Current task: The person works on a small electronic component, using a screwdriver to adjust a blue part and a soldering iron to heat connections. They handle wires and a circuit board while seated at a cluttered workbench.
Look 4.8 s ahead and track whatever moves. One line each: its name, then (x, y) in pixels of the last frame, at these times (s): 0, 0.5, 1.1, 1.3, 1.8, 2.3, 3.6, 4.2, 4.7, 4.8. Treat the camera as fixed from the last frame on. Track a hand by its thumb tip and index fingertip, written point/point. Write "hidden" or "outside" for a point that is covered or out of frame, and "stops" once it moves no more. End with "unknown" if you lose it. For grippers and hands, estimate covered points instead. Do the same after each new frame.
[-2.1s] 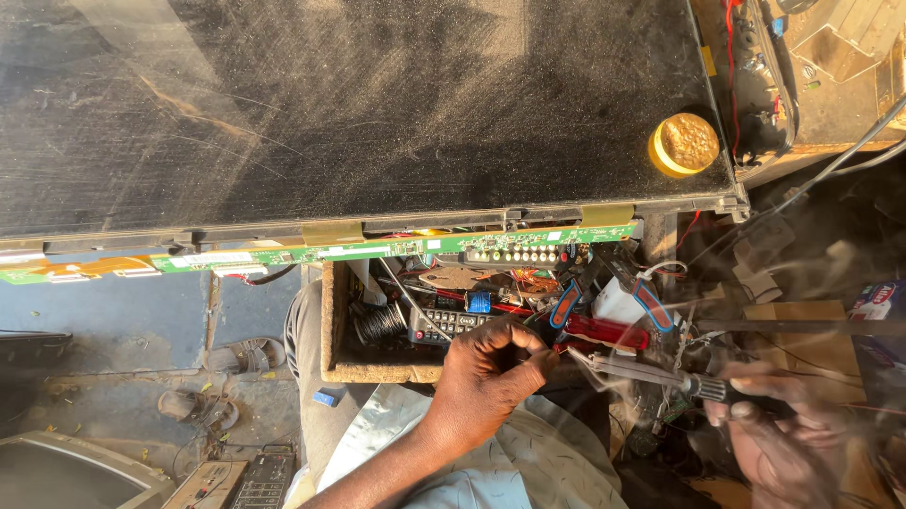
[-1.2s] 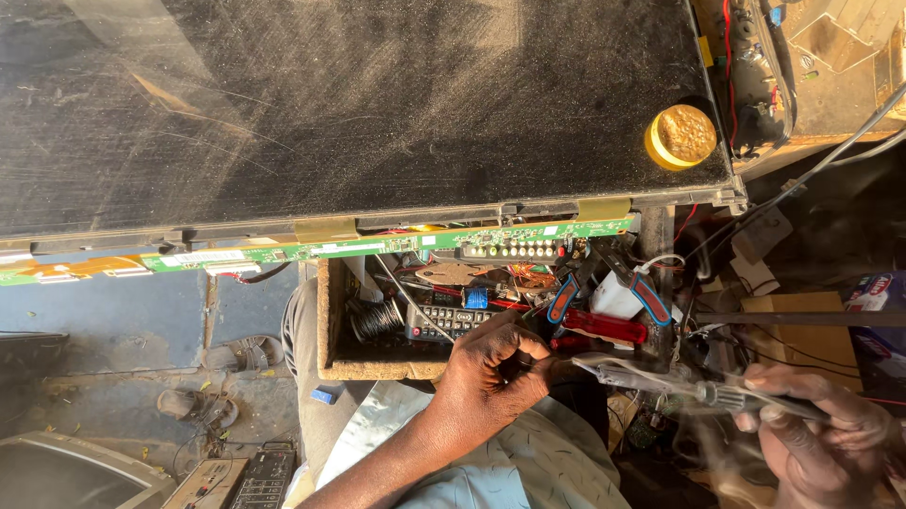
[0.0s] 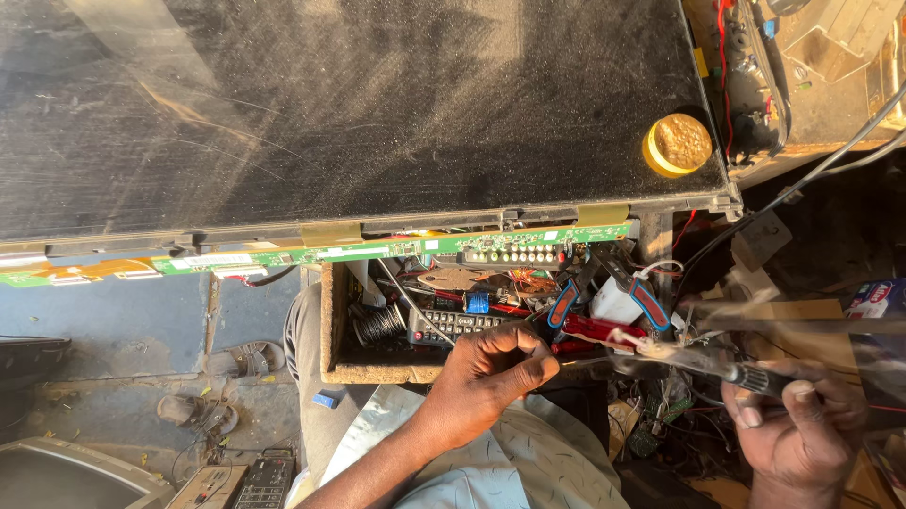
soldering iron: (731, 372) (733, 370) (733, 367) (752, 364) outside (851, 102) (829, 114) stops
long black wire: (436, 329) (429, 330) (423, 330) (425, 321) (431, 318) (423, 332) (460, 327) stops
short thin wire strand: hidden hidden hidden hidden hidden hidden (694, 358) (580, 389) (537, 356) (521, 358)
left hand: (551, 365)/(548, 375) (533, 338)/(536, 355) (523, 329)/(530, 348) (526, 336)/(527, 353) (504, 334)/(510, 339) (500, 345)/(508, 340) (377, 335)/(366, 313) (501, 416)/(535, 382) (468, 378)/(481, 351) (472, 380)/(478, 361)
right hand: (799, 391)/(777, 388) (799, 385)/(773, 378) (795, 383)/(771, 382) (817, 382)/(803, 374) outside (838, 125)/(856, 118) (727, 377)/(721, 358) (653, 388)/(649, 377) (612, 388)/(599, 367) (588, 397)/(577, 376)

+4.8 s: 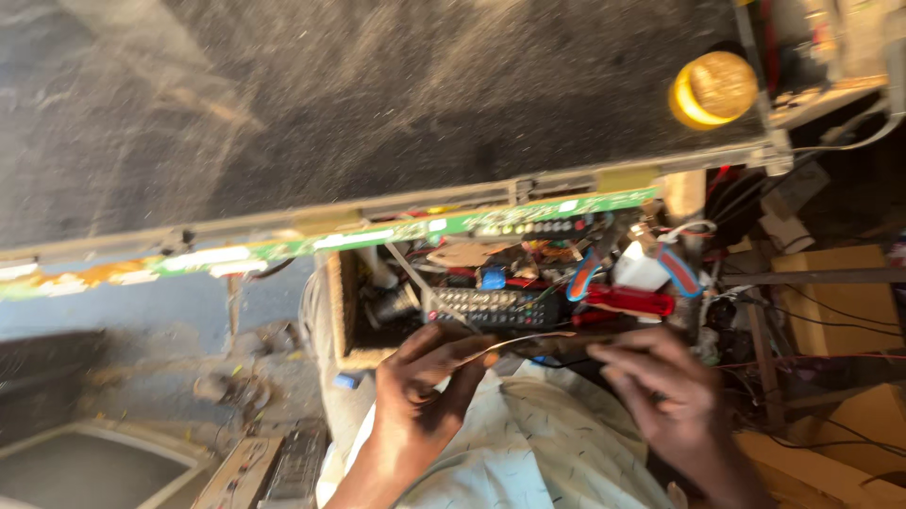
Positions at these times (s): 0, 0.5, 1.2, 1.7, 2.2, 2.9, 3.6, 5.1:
short thin wire strand: (538, 335) (518, 314) (534, 345) hidden hidden hidden hidden hidden
black remote control: (491, 307) (491, 307) (491, 307) (491, 307) (491, 307) (491, 307) (491, 307) (461, 252)
left hand: (486, 363)/(491, 343) (505, 356)/(511, 351) (477, 345)/(463, 321) (378, 314)/(350, 291) (317, 311)/(308, 291) (331, 309)/(323, 293) (355, 303)/(321, 285) (374, 290)/(368, 248)
right hand: (612, 370)/(598, 349) (563, 374)/(554, 356) (597, 371)/(590, 353) (698, 224)/(720, 187) (565, 308)/(569, 281) (593, 313)/(602, 286) (751, 329)/(766, 318) (612, 278)/(626, 256)

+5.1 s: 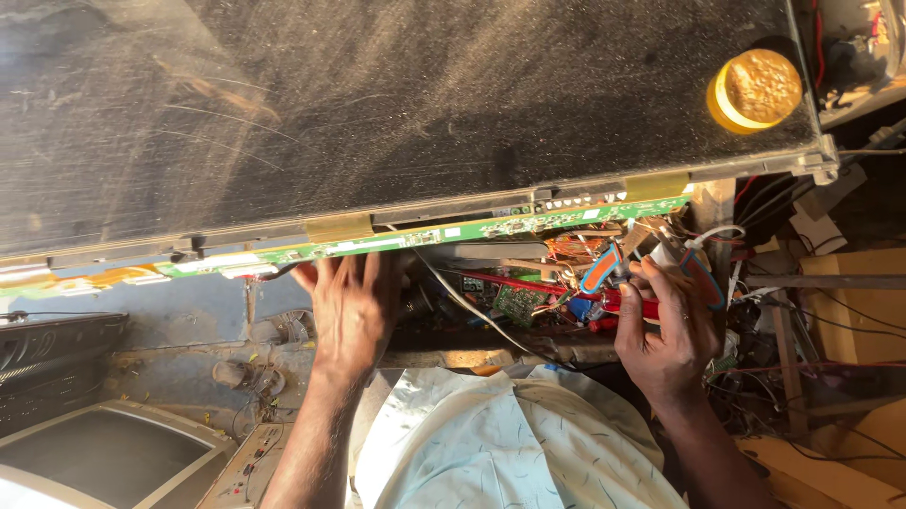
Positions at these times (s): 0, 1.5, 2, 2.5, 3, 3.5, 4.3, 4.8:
wooden tool drawer: (531, 297) (530, 291) (532, 284) (522, 278) (543, 277) stops
small copper wire coil: hidden hidden hidden (607, 240) (597, 336) (579, 343) (529, 344) hidden
left hand: (385, 289)/(380, 247) (412, 272)/(403, 250) (423, 261)/(410, 238) (409, 276)/(395, 263) (594, 353)/(611, 320) (578, 361)/(591, 318) (557, 338)/(562, 328) (557, 313)/(562, 303)
right hand: (632, 283)/(648, 261) (649, 286)/(669, 270) (590, 257)/(589, 222) (622, 262)/(625, 248) (615, 341)/(633, 320) (609, 364)/(616, 337) (572, 352)/(570, 342) (547, 348)/(546, 325)

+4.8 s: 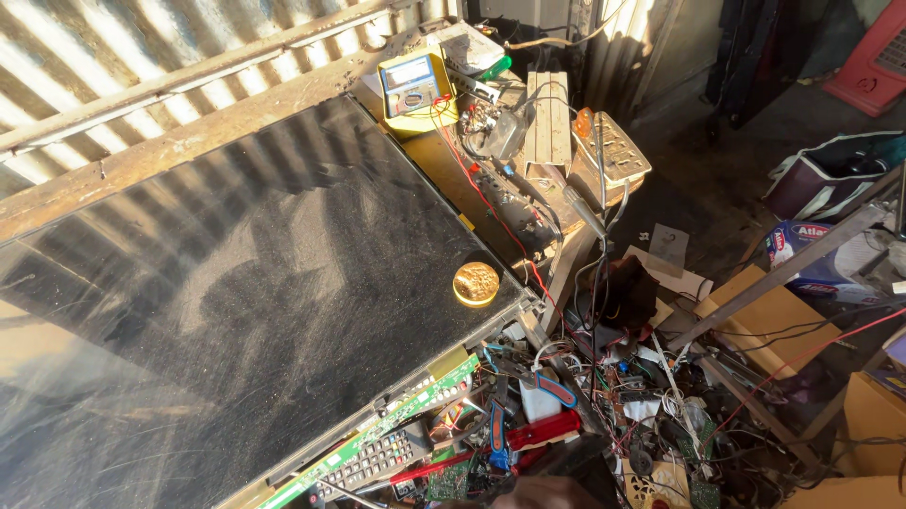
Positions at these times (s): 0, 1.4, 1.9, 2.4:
left hand: (481, 478)/(485, 466) outside/(464, 468) unknown
right hand: outside/(488, 492) (538, 462)/(524, 447) (547, 433)/(557, 405) (553, 452)/(560, 415)

